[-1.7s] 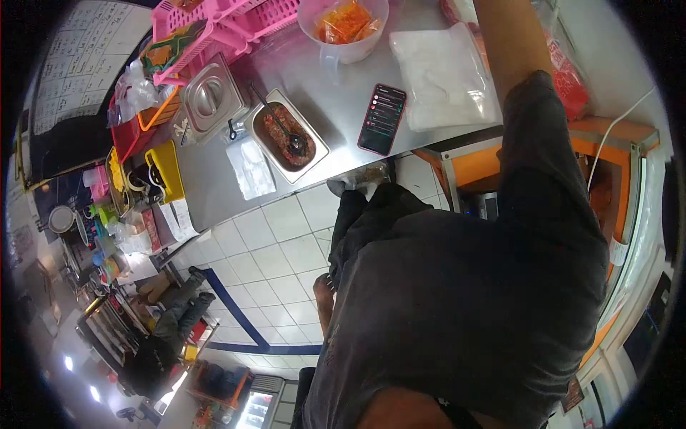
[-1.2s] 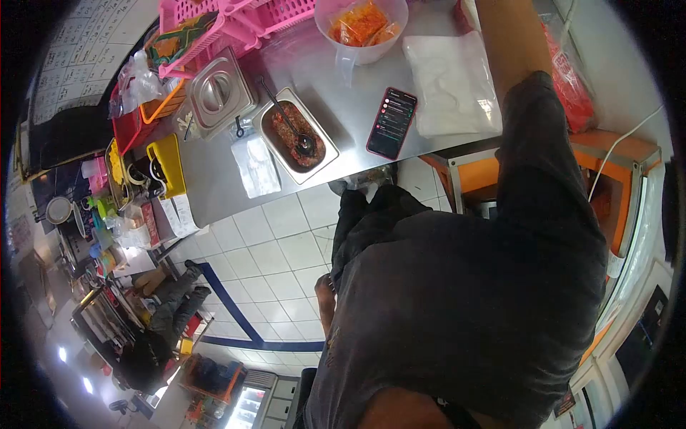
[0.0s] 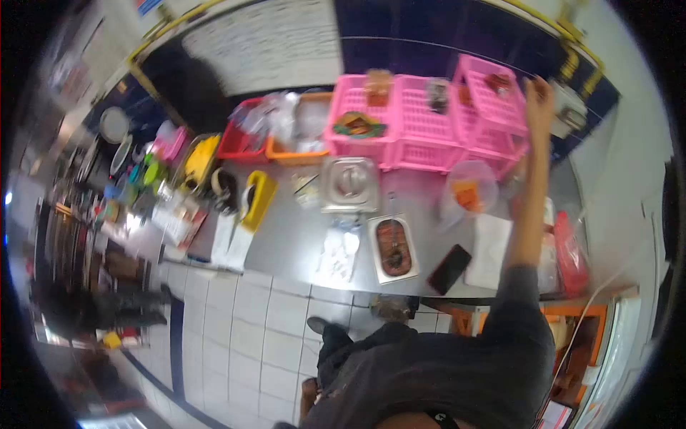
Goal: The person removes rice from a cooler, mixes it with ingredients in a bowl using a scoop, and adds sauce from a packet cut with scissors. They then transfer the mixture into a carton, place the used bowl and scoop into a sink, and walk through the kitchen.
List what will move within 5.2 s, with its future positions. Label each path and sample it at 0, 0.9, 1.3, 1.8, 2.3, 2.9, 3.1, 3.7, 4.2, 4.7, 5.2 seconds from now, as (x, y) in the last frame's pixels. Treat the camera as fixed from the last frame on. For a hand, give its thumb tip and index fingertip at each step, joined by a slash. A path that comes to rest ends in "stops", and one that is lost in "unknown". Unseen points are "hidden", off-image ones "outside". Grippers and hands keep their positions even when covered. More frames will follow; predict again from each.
teal plastic scoop: hidden (104, 213) (104, 213) (104, 213) (104, 212) (117, 212) (120, 213) (116, 212) (122, 218) (118, 224) (120, 217)
left hand: (323, 380)/(319, 374) (206, 340)/(211, 342) (207, 352)/(207, 355) (131, 302)/(133, 304) (90, 219)/(88, 215) (100, 212)/(101, 205) (104, 212)/(106, 205) (101, 212)/(102, 208) (104, 224)/(106, 222) (102, 218)/(103, 218) (104, 217)/(106, 208)
right hand: (527, 79)/(536, 76) (134, 251)/(134, 249) (105, 252)/(105, 250) (108, 225)/(110, 219) (109, 210)/(112, 207) stops

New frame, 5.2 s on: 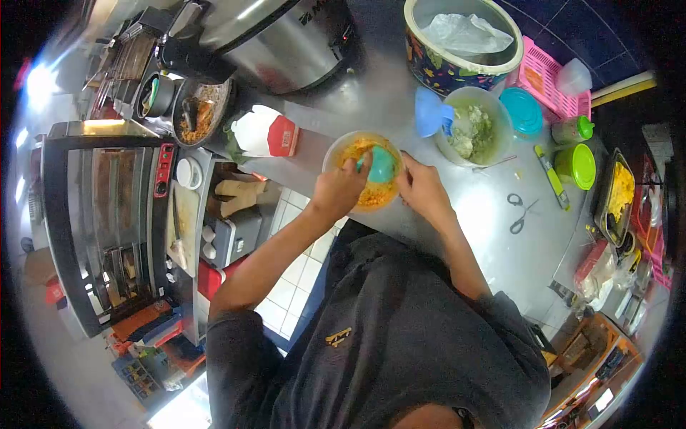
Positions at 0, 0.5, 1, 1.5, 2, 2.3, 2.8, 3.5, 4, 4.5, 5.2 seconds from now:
teal plastic scoop: (378, 165) (367, 159) (373, 184) (383, 168) (389, 155) (373, 173) (361, 173) (369, 168) (377, 158) (376, 145) (366, 143)
plastic bowl of orange rice: (366, 172) (369, 169) (367, 168) (368, 165) (371, 162) (374, 163) (375, 161) (375, 157) (371, 159) stops
left hand: (351, 176)/(366, 151) (340, 168)/(353, 147) (346, 183)/(353, 163) (351, 173)/(362, 148) (359, 170)/(365, 143) (348, 171)/(349, 159) (344, 167)/(356, 148) (345, 164)/(350, 154) (361, 147)/(358, 141) (353, 143)/(367, 125) (341, 151)/(360, 123)
right hand: (402, 173)/(396, 155) (404, 172)/(397, 152) (400, 168)/(396, 148) (401, 169)/(395, 153) (402, 167)/(396, 147) (409, 170)/(410, 142) (412, 169)/(412, 143) (408, 168)/(409, 141) (405, 168)/(405, 141) stops

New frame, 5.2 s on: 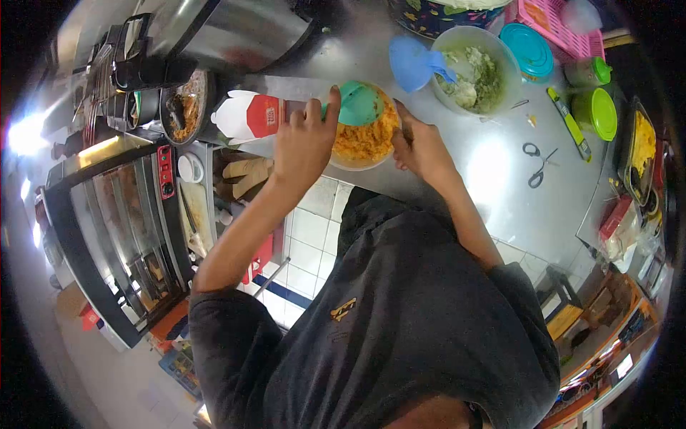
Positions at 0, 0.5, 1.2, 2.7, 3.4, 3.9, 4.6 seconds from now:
teal plastic scoop: (355, 104) (356, 106) (358, 118) (348, 113) (372, 134) (358, 116) (365, 121)
plastic bowl of orange rice: (359, 127) (367, 121) (365, 118) (371, 118) stops
left hand: (321, 122)/(334, 88) (325, 119)/(338, 91) (334, 152)/(328, 133) (321, 126)/(331, 106) (340, 155)/(337, 136) (337, 135)/(330, 118) (344, 153)/(341, 134)

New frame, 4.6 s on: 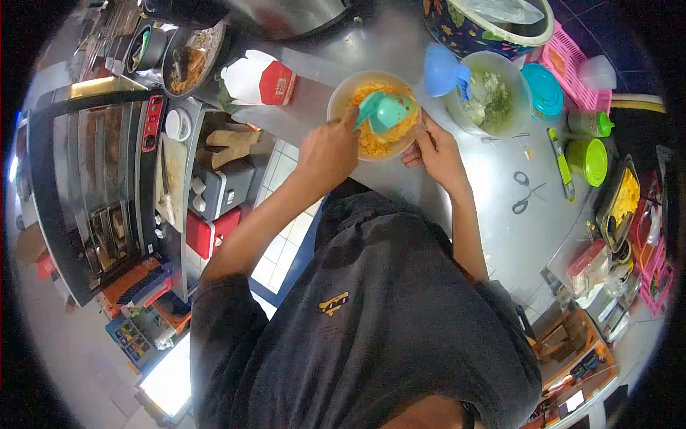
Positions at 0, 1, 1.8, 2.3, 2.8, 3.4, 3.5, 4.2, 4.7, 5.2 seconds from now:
teal plastic scoop: (384, 112) (391, 129) (250, 88) (232, 80) (266, 74) (365, 106) (374, 103) (322, 99) (228, 72) (316, 97)
plastic bowl of orange rice: (375, 116) (376, 116) (375, 121) (386, 126) (386, 126) (386, 126) (387, 125) (374, 116) stops
red and white paper carton: (258, 79) (258, 79) (258, 79) (292, 76) (287, 70) (263, 78) stops
left hand: (355, 137)/(355, 118) (368, 151)/(361, 148) (223, 126)/(240, 123) (222, 114)/(205, 102) (238, 91)/(239, 89) (330, 128)/(324, 121) (358, 123)/(352, 119) (278, 133)/(282, 133) (199, 101)/(193, 89) (268, 116)/(273, 106)
right hand: (417, 125)/(416, 104) (416, 124)/(410, 109) (355, 83)/(355, 64) (282, 74)/(278, 68) (285, 75)/(283, 71) (418, 131)/(426, 120) (414, 132)/(416, 123) (431, 131)/(434, 122) (380, 110)/(384, 98) (402, 103)/(409, 93)

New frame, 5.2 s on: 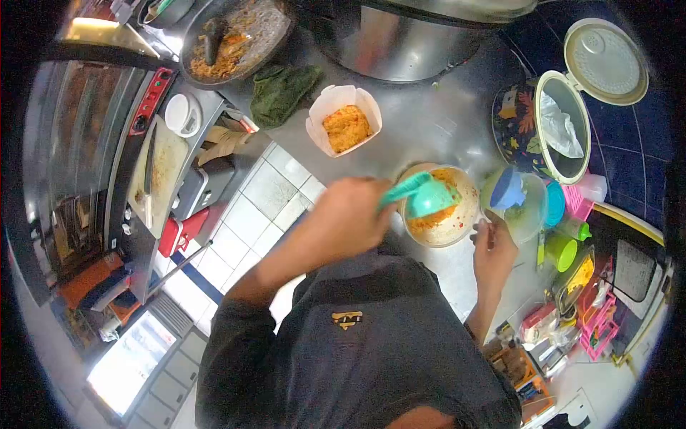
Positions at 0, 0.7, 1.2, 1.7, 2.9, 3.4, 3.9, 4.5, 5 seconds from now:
left hand: (386, 206)/(389, 193) (310, 279)/(297, 262) (203, 303)/(198, 295) (150, 313)/(139, 310) (207, 343)/(209, 345) (149, 314)/(150, 311) (165, 312)/(167, 312) (126, 282)/(128, 282) (105, 239)/(105, 239)
right hand: (483, 221)/(486, 210) (331, 187)/(367, 134) (257, 178)/(259, 152) (143, 310)/(143, 310) (127, 344)/(131, 344) (136, 324)/(137, 322) (124, 313)/(126, 312) (88, 274)/(91, 273) (65, 219)/(67, 218)

